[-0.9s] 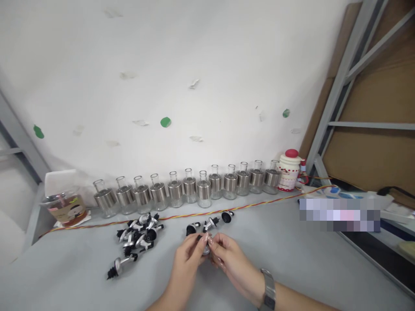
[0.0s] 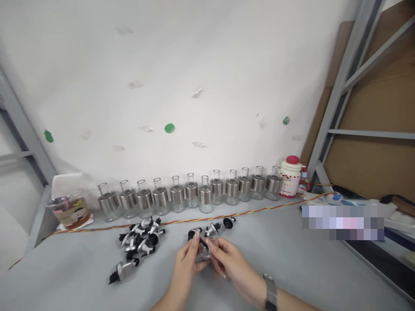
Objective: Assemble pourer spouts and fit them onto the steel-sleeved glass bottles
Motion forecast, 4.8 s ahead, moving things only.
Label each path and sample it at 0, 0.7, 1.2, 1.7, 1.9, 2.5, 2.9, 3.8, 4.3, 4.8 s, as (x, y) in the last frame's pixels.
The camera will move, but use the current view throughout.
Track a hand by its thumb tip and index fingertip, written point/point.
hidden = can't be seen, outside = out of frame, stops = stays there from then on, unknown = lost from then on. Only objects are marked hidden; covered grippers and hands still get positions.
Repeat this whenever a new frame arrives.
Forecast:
black and silver pourer spout: (204, 248) (203, 248) (203, 249) (204, 252) (204, 252) (204, 253) (204, 254) (203, 252) (206, 246) (195, 243)
left hand: (200, 235)/(209, 240) (200, 235)/(207, 241) (199, 234)/(209, 239) (204, 238)/(209, 245) (204, 238)/(209, 246) (204, 239)/(209, 245) (204, 240)/(209, 246) (197, 233)/(207, 241) (207, 240)/(207, 240) (197, 232)/(198, 239)
right hand: (210, 240)/(215, 254) (210, 243)/(212, 255) (210, 245)/(212, 258) (209, 245)/(212, 259) (209, 245)/(212, 258) (208, 248)/(213, 260) (208, 248)/(215, 259) (207, 246)/(217, 255) (217, 228)/(218, 249) (219, 225)/(220, 246)

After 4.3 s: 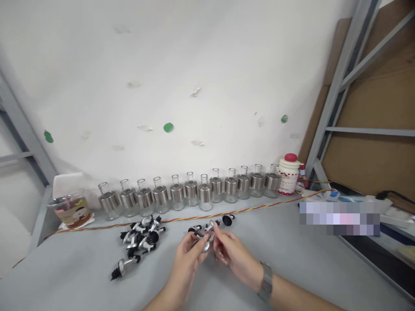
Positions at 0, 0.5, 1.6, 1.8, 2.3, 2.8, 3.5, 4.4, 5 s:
black and silver pourer spout: (205, 243) (195, 240) (195, 246) (192, 246) (197, 251) (203, 247) (197, 234) (176, 219) (182, 218)
steel-sleeved glass bottle: (272, 182) (272, 182) (272, 182) (272, 182) (272, 182) (273, 180) (276, 181) (204, 246) (206, 247)
left hand: (207, 237)/(206, 237) (196, 230)/(198, 237) (206, 238)/(204, 236) (202, 235)/(203, 236) (210, 246)/(208, 238) (208, 249)/(212, 247) (202, 231)/(204, 231) (171, 210)/(180, 209) (180, 214)/(188, 207)
right hand: (216, 225)/(217, 245) (218, 222)/(219, 243) (217, 224)/(218, 244) (217, 224)/(218, 245) (218, 217)/(219, 226) (271, 183)/(285, 176) (268, 181)/(284, 179) (203, 265)/(206, 245) (202, 264)/(204, 242)

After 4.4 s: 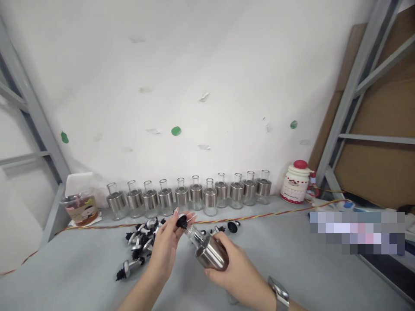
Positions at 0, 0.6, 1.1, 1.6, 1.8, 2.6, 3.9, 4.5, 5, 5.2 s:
black and silver pourer spout: (182, 222) (188, 222) (191, 226) (203, 240) (204, 241) (208, 241) (213, 243) (207, 232) (205, 234) (204, 237)
steel-sleeved glass bottle: (211, 252) (212, 253) (210, 257) (210, 270) (213, 270) (213, 273) (213, 290) (211, 271) (204, 269) (204, 272)
left hand: (177, 213)/(185, 212) (186, 217)/(193, 210) (187, 225)/(194, 216) (202, 242)/(208, 232) (199, 245)/(208, 229) (208, 253)/(208, 228) (207, 264)/(208, 236) (212, 260)/(210, 233) (214, 266)/(210, 236) (215, 268)/(211, 236)
right hand: (208, 271)/(211, 251) (207, 270)/(209, 248) (203, 279)/(208, 243) (200, 302)/(202, 236) (200, 297)/(200, 235) (212, 271)/(208, 232) (233, 271)/(230, 243) (207, 248)/(198, 230) (210, 248)/(196, 236) (210, 249)/(195, 240)

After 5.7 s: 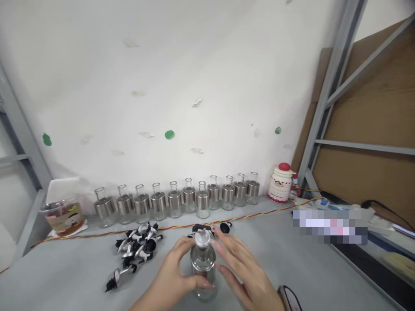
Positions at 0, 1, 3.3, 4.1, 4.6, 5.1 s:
black and silver pourer spout: (202, 237) (210, 241) hidden (268, 172) stops
steel-sleeved glass bottle: (204, 269) (210, 272) hidden hidden (266, 190) (266, 190)
steel-sleeved glass bottle: (253, 189) (253, 189) (253, 189) (251, 188) (267, 191) (222, 257)
left hand: (211, 285)/(207, 241) (208, 282)/(215, 253) (192, 256)/(195, 229) (172, 261)/(184, 242) unknown
right hand: (227, 267)/(213, 245) (226, 292)/(209, 280) unknown

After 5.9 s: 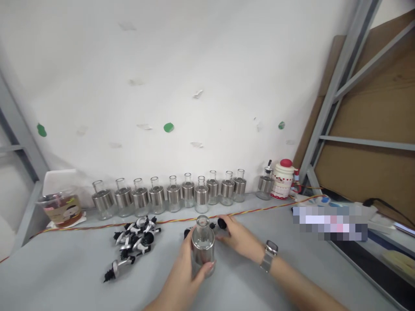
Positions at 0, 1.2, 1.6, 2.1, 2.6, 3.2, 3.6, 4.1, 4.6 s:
steel-sleeved glass bottle: (203, 249) (223, 262) (220, 259) (222, 261) (215, 257) (205, 252) (205, 264) (203, 266) (203, 268)
black and silver pourer spout: (222, 223) (228, 210) (223, 225) (224, 228) (218, 230) (203, 225) (202, 230) (201, 232) (202, 234)
left hand: (206, 261)/(196, 229) (224, 283)/(217, 238) stops
right hand: (217, 236)/(216, 218) (236, 209)/(221, 204) (225, 229)/(216, 218) (227, 240)/(218, 226) (220, 244)/(214, 226) (209, 243)/(205, 215) (210, 264)/(206, 223) (211, 265)/(207, 227) (211, 256)/(206, 230)

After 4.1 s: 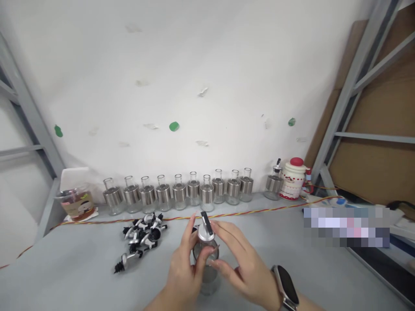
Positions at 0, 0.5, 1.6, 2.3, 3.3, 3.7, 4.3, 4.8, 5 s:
steel-sleeved glass bottle: (207, 263) (209, 266) (207, 260) (214, 264) (214, 267) (214, 264) (213, 271) (210, 268) (209, 267)
left hand: (206, 247)/(193, 217) (207, 253)/(199, 223) (213, 249)/(212, 228) (216, 253)/(219, 236) (217, 250)/(215, 229) (213, 247)/(217, 236) (210, 258)/(210, 224) (215, 256)/(217, 238) (217, 255)/(218, 239)
right hand: (216, 264)/(212, 226) (216, 254)/(210, 228) (224, 250)/(218, 229) (214, 247)/(203, 230) (215, 248)/(202, 235) (231, 249)/(231, 223) (225, 252)/(210, 239) (217, 245)/(203, 238) (217, 247)/(204, 238)

